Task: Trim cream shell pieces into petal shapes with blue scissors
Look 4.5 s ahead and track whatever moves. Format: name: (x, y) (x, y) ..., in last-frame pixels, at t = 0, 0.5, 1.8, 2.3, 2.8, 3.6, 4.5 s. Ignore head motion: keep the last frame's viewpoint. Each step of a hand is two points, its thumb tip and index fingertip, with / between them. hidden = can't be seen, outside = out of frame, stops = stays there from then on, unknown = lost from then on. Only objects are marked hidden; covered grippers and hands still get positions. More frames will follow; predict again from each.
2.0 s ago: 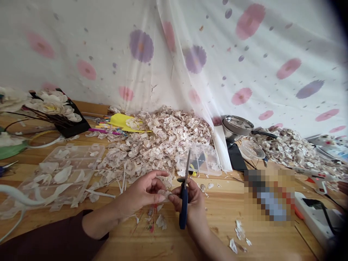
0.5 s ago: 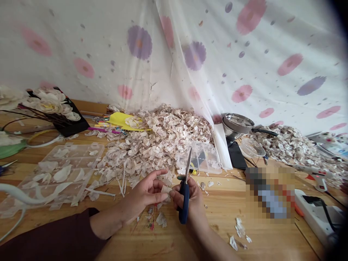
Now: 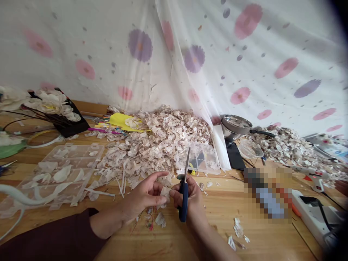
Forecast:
blue-handled scissors: (184, 186) (183, 186) (169, 198) stops
thin cream shell piece: (166, 192) (165, 191) (154, 168) stops
left hand: (168, 198)/(169, 175) (166, 195)/(168, 175) (153, 165)/(152, 149) stops
right hand: (169, 190)/(179, 179) (166, 195)/(175, 181) (158, 218)/(158, 193) (165, 216)/(160, 192) (165, 215)/(161, 194) (158, 212)/(151, 203) (154, 222)/(152, 197)

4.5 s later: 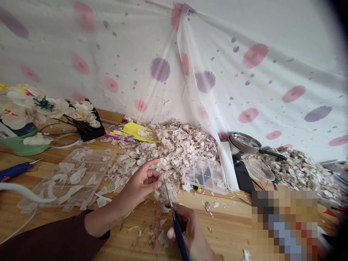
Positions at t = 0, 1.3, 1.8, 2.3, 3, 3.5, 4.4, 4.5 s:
blue-handled scissors: (175, 217) (185, 206) (187, 205) (185, 206) (171, 218) (171, 222) stops
thin cream shell piece: (162, 181) (164, 193) (168, 213) (167, 201) (158, 183) (156, 185) stops
left hand: (163, 180)/(160, 162) (167, 191)/(168, 171) (169, 216)/(177, 187) (168, 196)/(169, 174) (159, 179)/(160, 157) (158, 181)/(161, 158) (155, 181)/(161, 159) (155, 181)/(161, 159)
right hand: (161, 238)/(159, 211) (173, 209)/(172, 197) (171, 210)/(180, 193) (171, 210)/(177, 197) (170, 242)/(160, 225) (170, 236)/(158, 223) (169, 237)/(162, 219) (169, 237)/(162, 220)

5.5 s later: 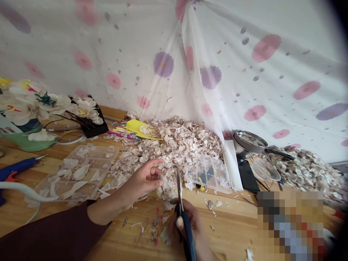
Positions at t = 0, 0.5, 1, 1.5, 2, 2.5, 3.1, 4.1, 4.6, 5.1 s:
blue-handled scissors: (182, 212) (187, 212) (195, 211) (185, 211) (180, 218) (177, 220) (176, 217) (175, 216) (172, 216) (172, 220)
thin cream shell piece: (163, 184) (171, 206) (177, 203) (175, 199) (165, 180) (168, 187) (167, 186) (163, 186) (157, 186) (156, 188)
left hand: (164, 180)/(164, 162) (175, 211)/(176, 184) (180, 208)/(179, 210) (175, 197)/(173, 196) (165, 178)/(162, 178) (170, 184)/(167, 181) (169, 183)/(167, 180) (162, 182)/(165, 160) (157, 184)/(164, 155) (156, 186)/(165, 156)
right hand: (177, 219)/(171, 204) (169, 215)/(179, 200) (178, 210)/(187, 197) (171, 216)/(177, 200) (177, 233)/(169, 204) (175, 236)/(165, 207) (174, 236)/(167, 204) (170, 233)/(166, 207) (163, 238)/(159, 213) (159, 234)/(159, 226)

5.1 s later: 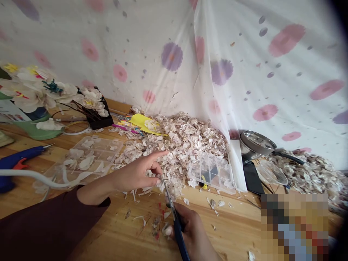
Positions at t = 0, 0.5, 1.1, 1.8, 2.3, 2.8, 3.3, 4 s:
blue-handled scissors: (175, 217) (193, 204) (191, 207) (180, 215) (179, 213) (178, 212) (177, 211) (177, 215)
thin cream shell piece: (160, 183) (169, 209) (173, 202) (169, 180) (167, 174) (166, 173) (163, 173) (161, 181)
left hand: (161, 182)/(170, 152) (174, 208)/(181, 176) (176, 206)/(179, 175) (171, 178)/(172, 160) (169, 175)/(169, 154) (168, 172)/(167, 151) (165, 175)/(167, 151) (165, 187)/(172, 154)
right hand: (162, 229)/(161, 221) (176, 212)/(183, 194) (173, 211)/(181, 197) (172, 230)/(172, 201) (178, 236)/(169, 204) (176, 234)/(168, 206) (172, 233)/(164, 213) (166, 236)/(167, 219)

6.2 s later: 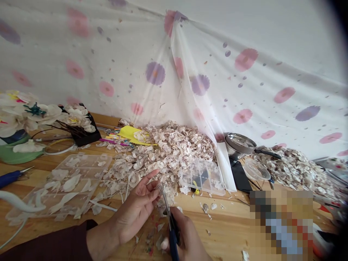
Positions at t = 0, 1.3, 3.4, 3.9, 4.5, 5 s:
blue-handled scissors: (170, 221) (168, 222) (175, 233) stops
thin cream shell piece: (160, 188) (159, 189) (143, 179) (143, 183) (145, 192) (141, 193)
left hand: (161, 190)/(158, 170) (161, 190)/(156, 173) (148, 180)/(148, 168) (143, 181)/(140, 165) (143, 194)/(140, 169) (138, 194)/(136, 169)
right hand: (163, 240)/(163, 211) (168, 247)/(159, 216) (252, 159)/(257, 163) unknown

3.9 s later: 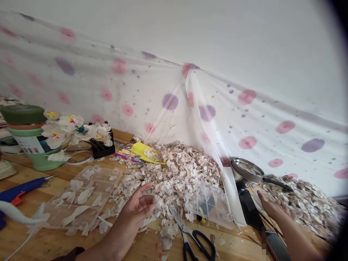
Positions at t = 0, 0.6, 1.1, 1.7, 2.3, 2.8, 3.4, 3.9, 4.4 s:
thin cream shell piece: (153, 203) (156, 213) (153, 213) (154, 214) (155, 213) (158, 214) (156, 214) (155, 216) (155, 213)
left hand: (154, 201)/(151, 184) (156, 215)/(152, 188) (151, 215)/(148, 187) (151, 213)/(149, 188) (150, 212)/(149, 188) (151, 215)/(150, 190) (151, 215)/(150, 189) (152, 215)/(150, 189) (151, 213)/(149, 188)

